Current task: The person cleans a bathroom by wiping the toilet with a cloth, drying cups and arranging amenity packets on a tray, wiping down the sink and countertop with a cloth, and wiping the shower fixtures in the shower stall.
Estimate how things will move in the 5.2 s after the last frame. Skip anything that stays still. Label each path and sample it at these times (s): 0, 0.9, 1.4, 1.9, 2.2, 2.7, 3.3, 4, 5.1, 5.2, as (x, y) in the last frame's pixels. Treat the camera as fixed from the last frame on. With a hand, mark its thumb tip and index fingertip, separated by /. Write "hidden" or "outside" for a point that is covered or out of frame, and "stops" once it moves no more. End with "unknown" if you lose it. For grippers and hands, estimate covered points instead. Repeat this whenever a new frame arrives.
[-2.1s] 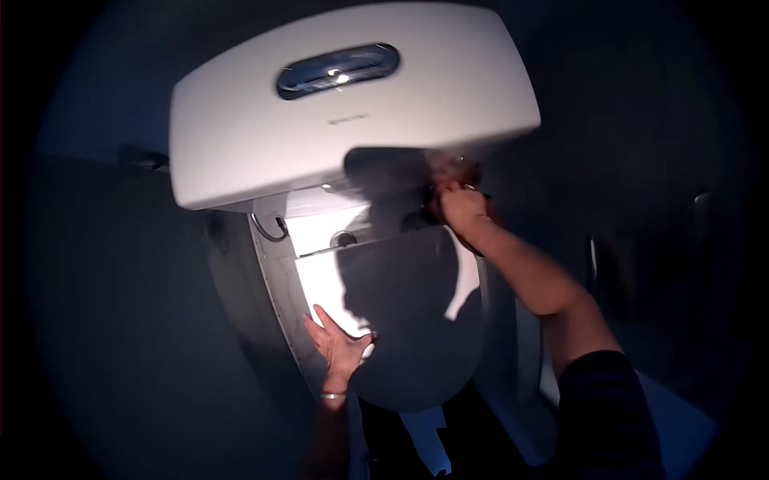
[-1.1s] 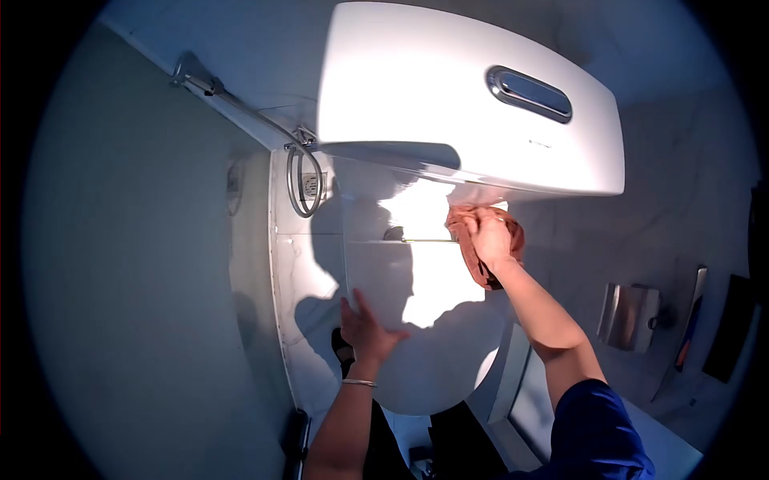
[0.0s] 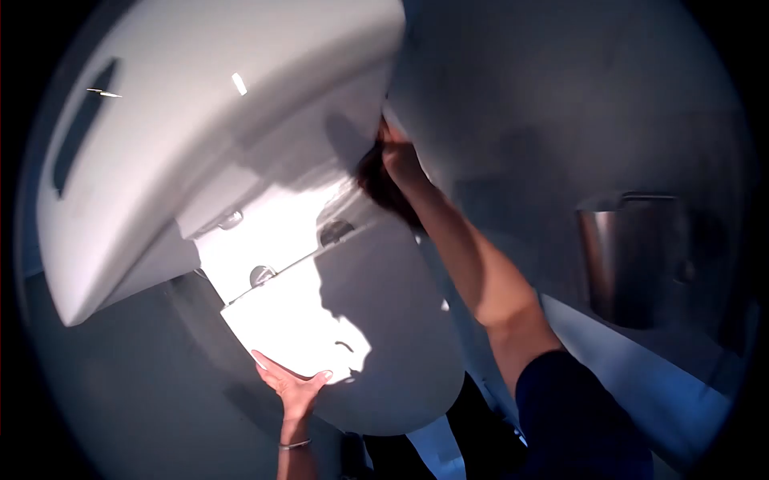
brown cloth: (384, 186) (534, 381) (508, 367) (468, 467) outside outside outside hidden hidden outside
left hand: (328, 372)/(248, 352) (301, 364)/(237, 344) (264, 354)/(229, 337) (475, 468)/(460, 443) outside unknown
right hand: (388, 143)/(380, 139) (525, 344)/(534, 338) (514, 374)/(521, 367) (496, 472)/(492, 448) outside/(517, 479) outside outside unknown

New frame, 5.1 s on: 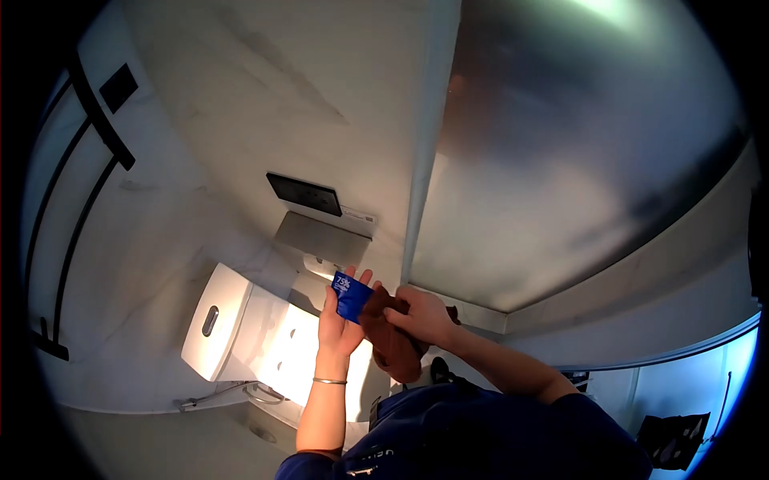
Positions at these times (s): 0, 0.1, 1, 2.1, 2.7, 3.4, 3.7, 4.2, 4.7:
brown cloth: (394, 336) (405, 351) (516, 425) (686, 414) (655, 445) hidden hidden hidden hidden
blue and orange wipes pack: (356, 299) (348, 287) (342, 242) hidden hidden hidden hidden hidden hidden
left hand: (328, 286)/(352, 269) (311, 273)/(335, 259) (324, 226)/(302, 231) (687, 426)/(687, 420) (660, 428)/(657, 425) unknown
right hand: (388, 315)/(401, 309) (399, 331)/(413, 323) (536, 421)/(532, 431) (681, 420)/(679, 419) (653, 449)/(654, 445) unknown

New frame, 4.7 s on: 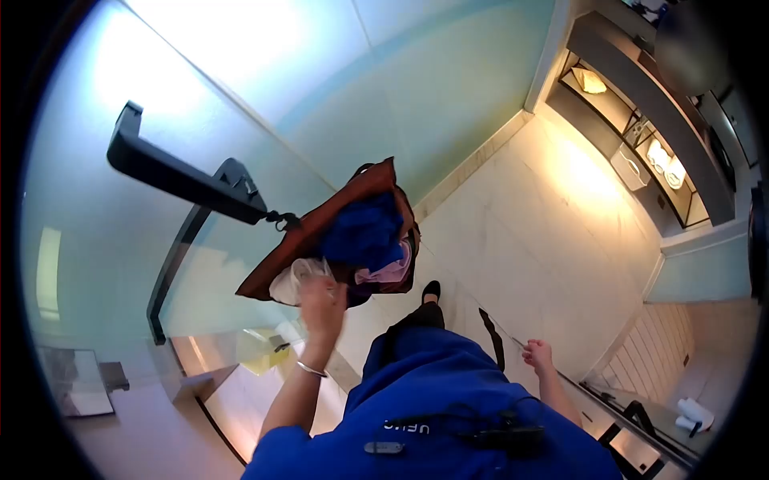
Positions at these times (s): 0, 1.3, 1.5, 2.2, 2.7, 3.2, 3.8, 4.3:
white cloth: (298, 281) (674, 137) (680, 116) (676, 84) (703, 97) (695, 86) (721, 116) (726, 115)
green cup: (638, 40) (638, 40) (638, 40) (638, 40) (656, 55) (694, 79) hidden (737, 136)
left hand: (348, 289)/(339, 287) (673, 115)/(672, 118) (700, 135)/(696, 133) (657, 47)/(656, 43) (658, 46)/(659, 52) (697, 70)/(699, 72) (689, 88)/(694, 90) unknown
right hand: (528, 342)/(526, 340) (689, 183)/(692, 183) (696, 137)/(697, 135) (684, 81)/(677, 82) (701, 90)/(698, 90) (692, 81)/(692, 80) unknown

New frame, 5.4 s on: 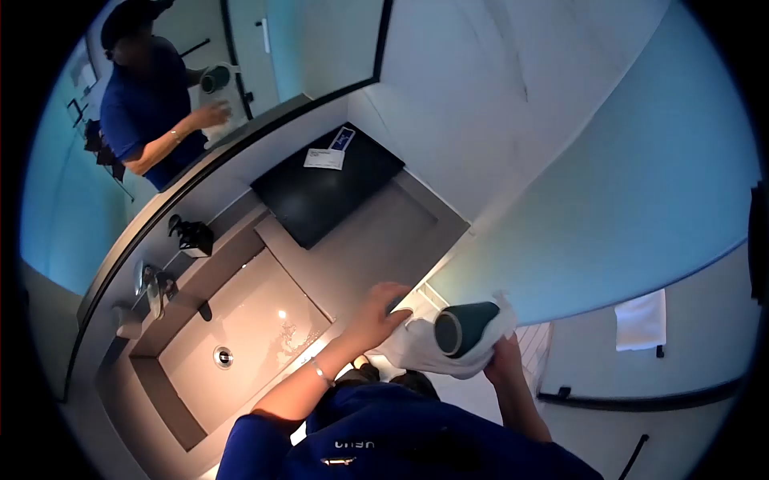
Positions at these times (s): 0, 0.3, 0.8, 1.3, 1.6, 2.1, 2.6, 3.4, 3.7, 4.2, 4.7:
white cloth: (439, 354) (412, 272) (370, 254) (340, 237) (351, 249) (373, 244) (380, 286) (377, 261) (373, 251) (366, 276) (331, 313)
green cup: (466, 328) (381, 307) (327, 265) (306, 263) (301, 258) (256, 309) (249, 299) (271, 236) (316, 188) (323, 180) (323, 180)
black tray: (327, 184) (327, 184) (327, 184) (327, 184) (327, 184) (327, 184) (343, 225) (335, 220) stops
blue and white bathing cap packet: (324, 158) (324, 158) (324, 158) (324, 158) (324, 158) (324, 158) (324, 158) (328, 224) (332, 234) stops
narrow blue cotton swab packet: (342, 139) (342, 139) (342, 139) (342, 139) (342, 139) (342, 139) (342, 139) (355, 194) (365, 203) (365, 212) (365, 212)
left hand: (409, 308)/(406, 287) (373, 277)/(399, 287) (317, 260)/(307, 249) (275, 267)/(298, 249) (272, 259)/(295, 243) (227, 307)/(254, 282) (222, 302)/(255, 283) (253, 237)/(275, 225) (331, 195)/(300, 179) (210, 288)/(205, 287) (126, 322)/(108, 319)
right hand: (485, 327)/(480, 312) (407, 328)/(397, 313) (360, 232)/(351, 234) (281, 182)/(274, 176) (305, 230)/(301, 231) (352, 198)/(349, 214) (368, 245)/(368, 260) (340, 222)/(337, 204) (359, 231)/(358, 204) (379, 259)/(366, 264) (340, 326)/(340, 317)

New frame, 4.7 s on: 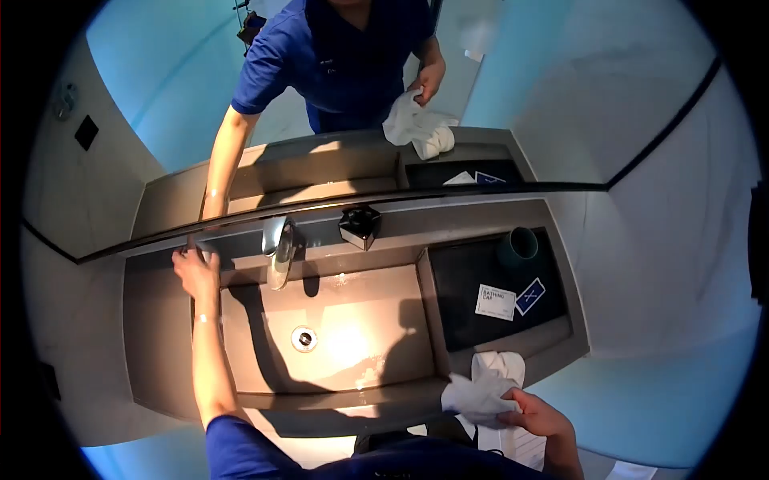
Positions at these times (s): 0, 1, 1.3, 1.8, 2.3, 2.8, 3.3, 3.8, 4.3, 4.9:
white cloth: (493, 398) outside outside outside (566, 478) (569, 453) outside (594, 383) (584, 320) (577, 331)
light grey cup: (199, 254) (618, 457) (625, 474) (556, 477) (603, 459) (546, 473) outside (557, 390) (557, 250) (548, 241)
left hand: (215, 253)/(192, 237) outside/(533, 475) (461, 455)/(461, 451) (575, 475)/(584, 451) (565, 473)/(569, 458) (568, 477)/(559, 465) outside/(580, 468) (554, 362)/(576, 365) (512, 258)/(500, 242) (499, 299)/(499, 289)
right hand: (498, 416)/(495, 404) outside/(614, 473) outside outside outside/(589, 472) outside/(545, 477) outside/(559, 476) (571, 424)/(576, 404) (562, 266)/(566, 264) (564, 330)/(558, 310)

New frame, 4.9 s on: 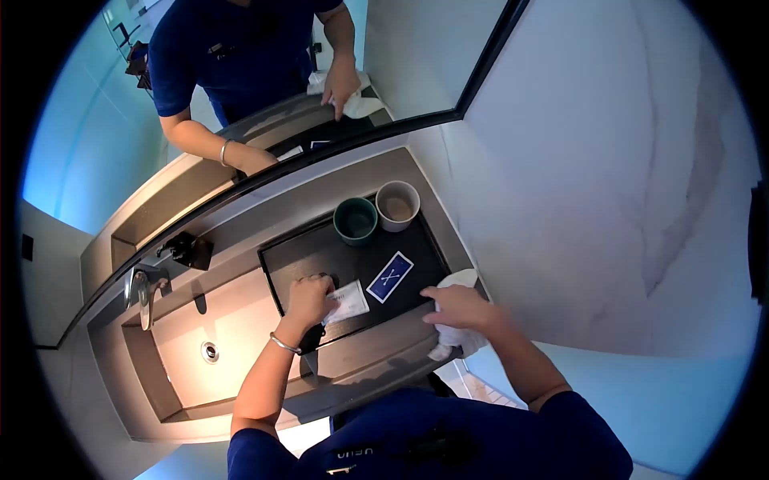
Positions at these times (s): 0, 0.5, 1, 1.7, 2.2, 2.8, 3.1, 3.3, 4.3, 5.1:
white cloth: (457, 318) (451, 307) (453, 302) (453, 309) (446, 325) (420, 317) (424, 354) (389, 287) (462, 462) outside
blue and white bathing cap packet: (345, 302) (353, 304) (354, 298) (357, 299) (356, 308) (383, 288) (388, 291) (388, 291) (388, 291) hidden
narrow blue cotton swab packet: (389, 277) (390, 275) (382, 291) (386, 291) (395, 285) (355, 299) (358, 299) (355, 312) (452, 416) hidden
left hand: (332, 294)/(328, 284) (307, 325)/(312, 317) (354, 320)/(360, 300) (359, 320)/(362, 304) (382, 279)/(380, 273) (353, 298)/(341, 287) (357, 297)/(362, 276) (360, 292)/(373, 274) (409, 453)/(430, 435) outside
right hand: (432, 320)/(427, 292) (404, 307)/(404, 277) (395, 317)/(388, 302) (397, 320)/(393, 302) (418, 314)/(417, 303) (381, 321)/(381, 298) (415, 301)/(417, 314) (367, 309)/(371, 294) outside outside

